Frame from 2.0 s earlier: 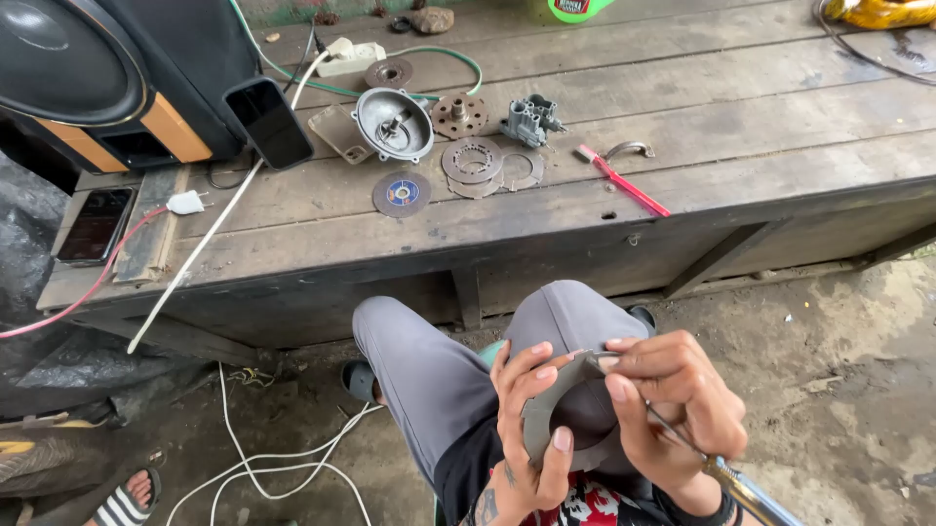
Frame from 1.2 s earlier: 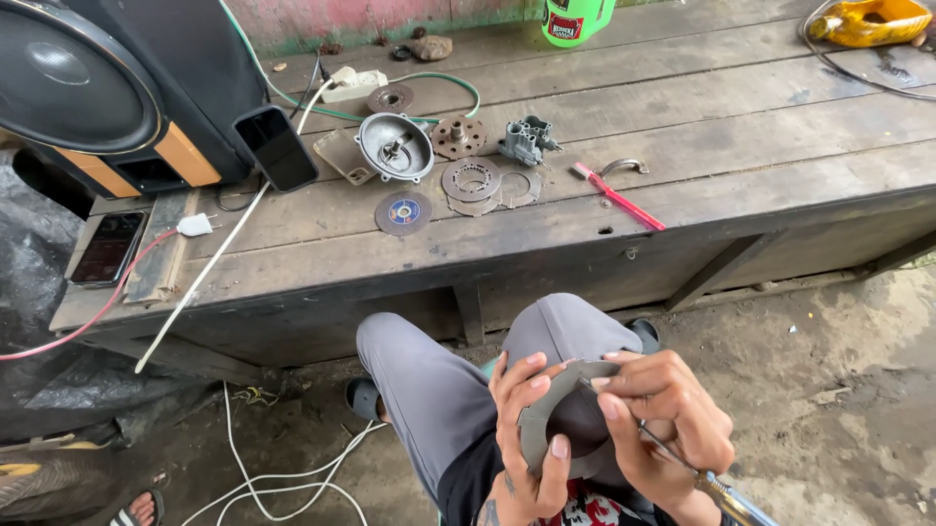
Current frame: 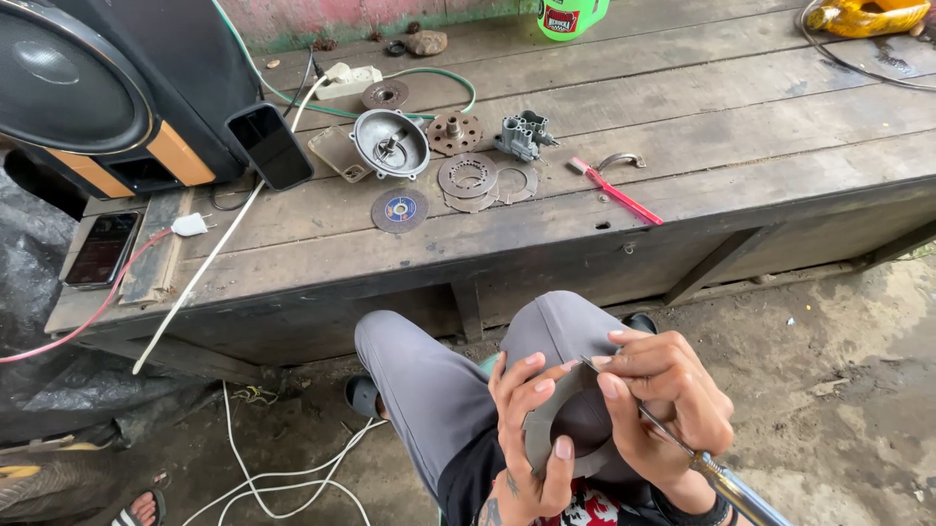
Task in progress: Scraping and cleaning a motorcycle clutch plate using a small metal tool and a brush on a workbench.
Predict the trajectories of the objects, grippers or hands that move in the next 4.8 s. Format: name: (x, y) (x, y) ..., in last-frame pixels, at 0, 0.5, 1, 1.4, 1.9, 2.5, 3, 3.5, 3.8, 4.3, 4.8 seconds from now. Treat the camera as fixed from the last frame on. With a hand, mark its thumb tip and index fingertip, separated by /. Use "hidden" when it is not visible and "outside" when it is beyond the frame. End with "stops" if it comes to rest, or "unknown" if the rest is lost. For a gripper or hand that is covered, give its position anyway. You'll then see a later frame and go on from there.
grey ring-shaped clutch plate: (579, 419) (581, 419) (580, 419) (586, 414) (582, 404) stops
blue-handled screwdriver: (693, 456) (705, 468) (703, 469) (753, 479) (719, 483) (704, 468) (704, 464) (706, 466) (708, 449) (708, 456) (710, 462)
left hand: (568, 438)/(549, 390) (570, 442)/(558, 385) (568, 440)/(554, 385) (569, 418)/(584, 387) (556, 382)/(561, 368) (567, 387)/(579, 367) (574, 389)/(589, 351) (573, 385)/(588, 354) (570, 388)/(585, 351) stops
right hand: (603, 371)/(628, 401) (613, 382)/(638, 412) (608, 387)/(636, 417) (661, 413)/(682, 430) (617, 419)/(655, 441) (609, 385)/(641, 412) (612, 374)/(638, 400) (615, 378)/(641, 404) (611, 363)/(637, 392) (607, 374)/(636, 400) (609, 382)/(638, 409)

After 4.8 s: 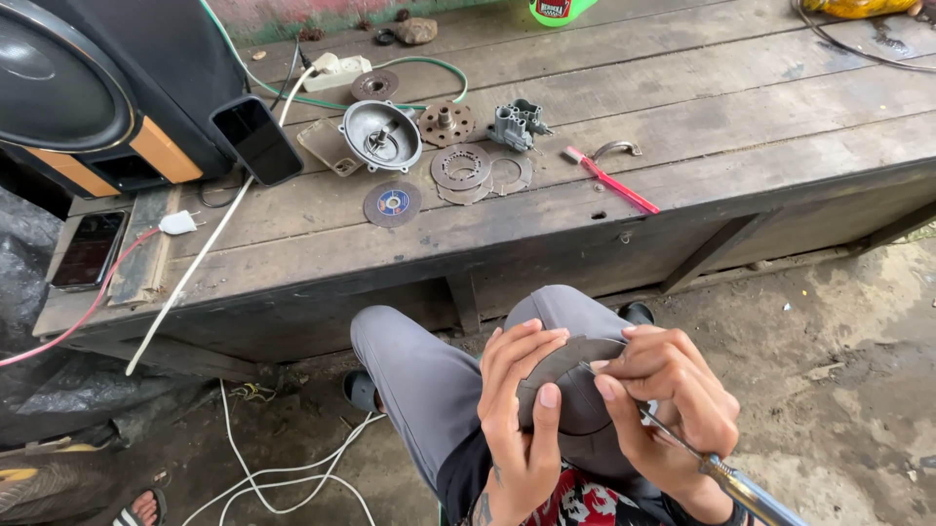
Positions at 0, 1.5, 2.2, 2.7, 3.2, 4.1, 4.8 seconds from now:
blue-handled screwdriver: (701, 457) (699, 458) (700, 458) (702, 457) (700, 444) (681, 457) (679, 464)

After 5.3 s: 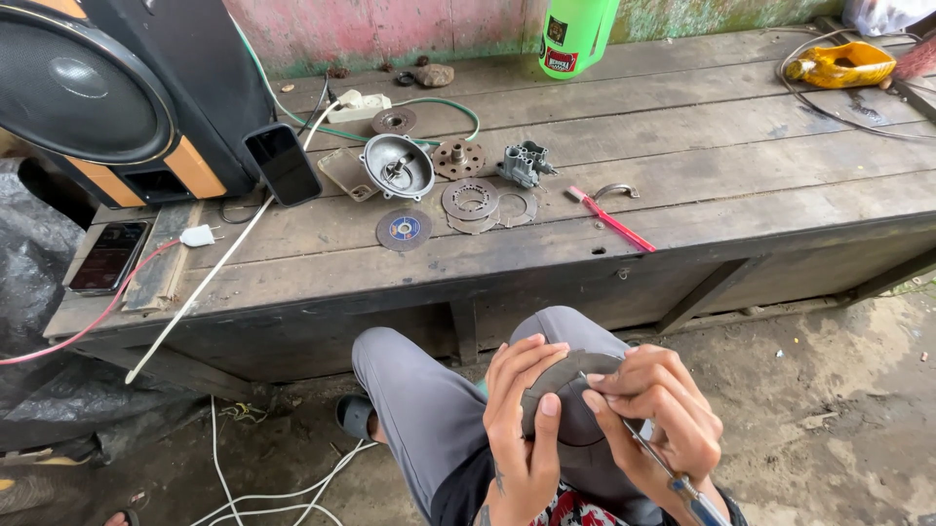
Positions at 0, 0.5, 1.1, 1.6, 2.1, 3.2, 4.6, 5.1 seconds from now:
blue-handled screwdriver: (673, 475) (682, 469) (681, 456) (673, 452) stops
right hand: (587, 397)/(618, 421) (590, 390)/(622, 417) (587, 382)/(615, 407) (583, 381)/(609, 403) (584, 370)/(609, 392) (582, 375)/(603, 396) (588, 377)/(613, 400) (584, 370)/(611, 396)

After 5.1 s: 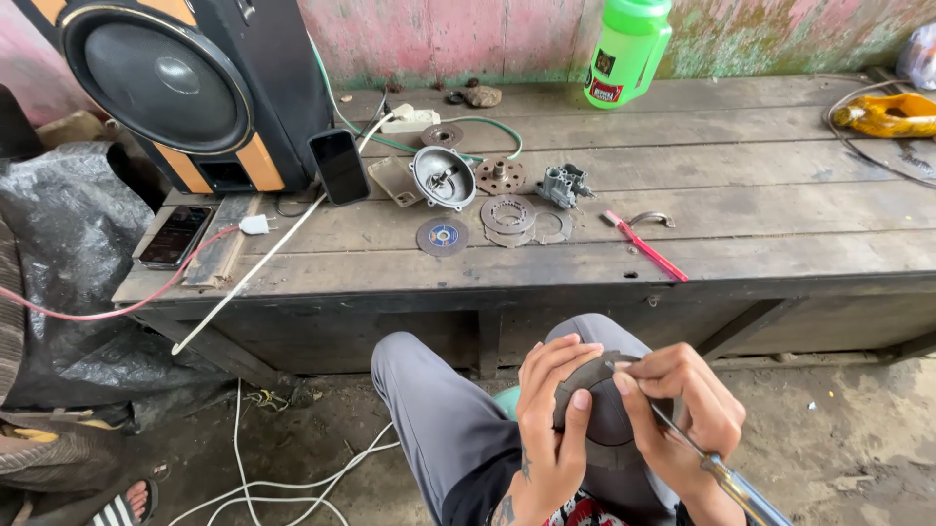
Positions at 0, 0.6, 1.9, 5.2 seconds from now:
grey ring-shaped clutch plate: (608, 409) (611, 411) (486, 326) hidden
blue-handled screwdriver: (705, 457) (707, 452) (505, 335) hidden
left hand: (589, 394)/(603, 358) (594, 396)/(608, 360) (504, 341)/(496, 317) unknown
right hand: (620, 379)/(646, 405) (620, 376)/(646, 400) (526, 376)/(547, 355) unknown

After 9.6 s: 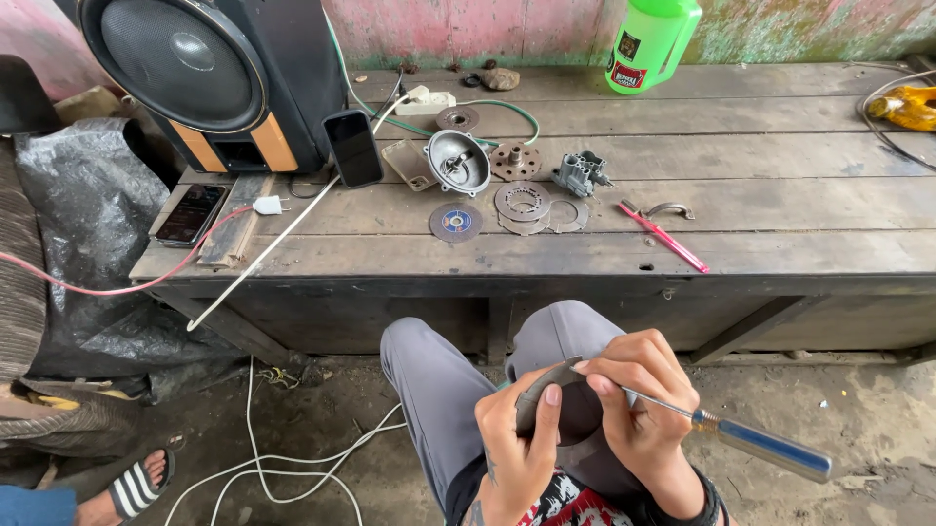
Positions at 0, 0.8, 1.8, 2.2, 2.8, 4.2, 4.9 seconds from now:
blue-handled screwdriver: (698, 418) (695, 423) (696, 425) (701, 428) (702, 434) (693, 455) (707, 444)

